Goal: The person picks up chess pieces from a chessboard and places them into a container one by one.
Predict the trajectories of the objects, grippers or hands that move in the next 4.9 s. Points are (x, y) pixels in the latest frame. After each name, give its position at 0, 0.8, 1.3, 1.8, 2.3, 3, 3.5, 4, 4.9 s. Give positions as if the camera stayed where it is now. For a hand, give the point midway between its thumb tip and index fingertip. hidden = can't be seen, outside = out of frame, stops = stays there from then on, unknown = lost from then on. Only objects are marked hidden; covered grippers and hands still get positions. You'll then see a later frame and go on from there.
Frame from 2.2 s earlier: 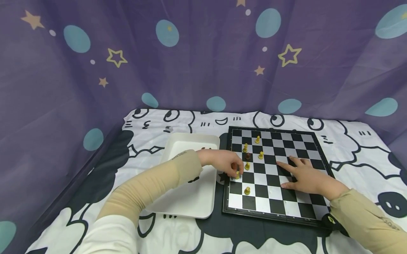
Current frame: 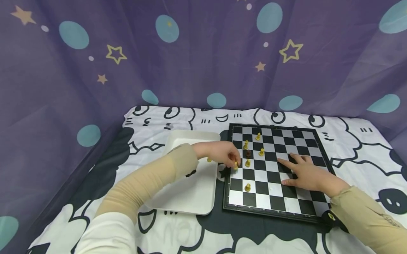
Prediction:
yellow chess pawn: (236, 166) (226, 161) (218, 152) (206, 155) (203, 158) stops
left hand: (232, 167) (223, 161) (214, 153) (202, 155) (199, 158) (198, 159) (198, 160) (198, 160) (201, 153)

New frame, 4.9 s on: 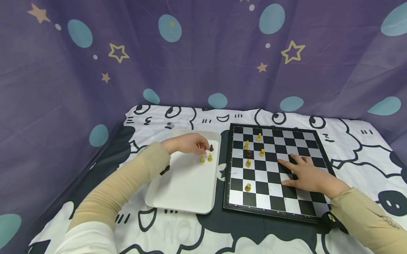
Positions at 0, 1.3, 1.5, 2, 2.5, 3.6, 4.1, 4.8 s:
left hand: (202, 152) (236, 145) (238, 143) (241, 142) (243, 144) (242, 144) (245, 145) (239, 142)

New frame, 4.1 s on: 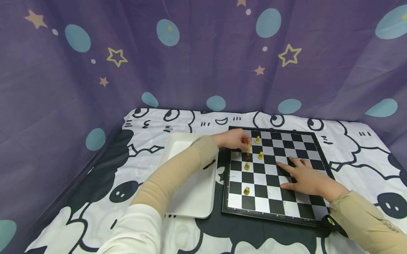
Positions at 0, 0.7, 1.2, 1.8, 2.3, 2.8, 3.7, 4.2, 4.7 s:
tall yellow chess piece: (248, 147) (242, 145) (228, 140) (209, 140) (200, 144) (195, 149) (195, 152) stops
left hand: (244, 148) (238, 144) (224, 138) (205, 139) (195, 143) (191, 147) (190, 150) (190, 149) (190, 146)

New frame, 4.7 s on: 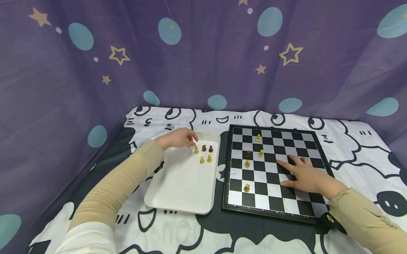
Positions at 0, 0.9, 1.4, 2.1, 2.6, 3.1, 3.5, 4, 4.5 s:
left hand: (191, 144) (205, 145) (219, 145) (234, 147) (240, 150) (245, 153) stops

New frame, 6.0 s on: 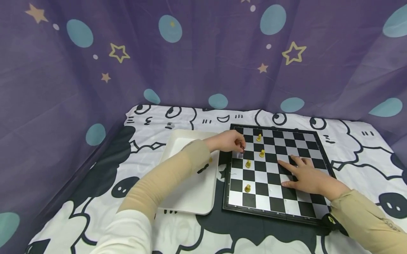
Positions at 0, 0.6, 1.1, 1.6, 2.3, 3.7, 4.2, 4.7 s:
dark brown chess piece: (243, 151) (242, 152) (235, 151) (219, 150) (197, 152) (193, 162) stops
left hand: (239, 150) (237, 151) (230, 150) (214, 149) (194, 152) (188, 163) (189, 158) (196, 152)

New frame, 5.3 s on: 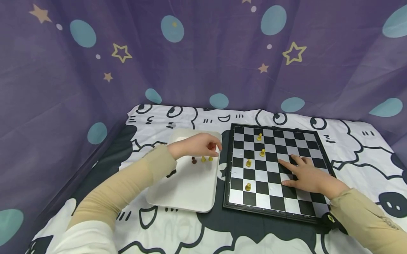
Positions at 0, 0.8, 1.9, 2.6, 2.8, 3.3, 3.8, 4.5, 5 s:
yellow chess pawn: (249, 163) (249, 163) (248, 163) (249, 163) (249, 162) (250, 163) (250, 163) (247, 160) (240, 159)
left hand: (215, 153) (238, 155) (247, 162) (246, 164) (246, 164) (246, 165) (246, 164) (244, 162) (238, 161)

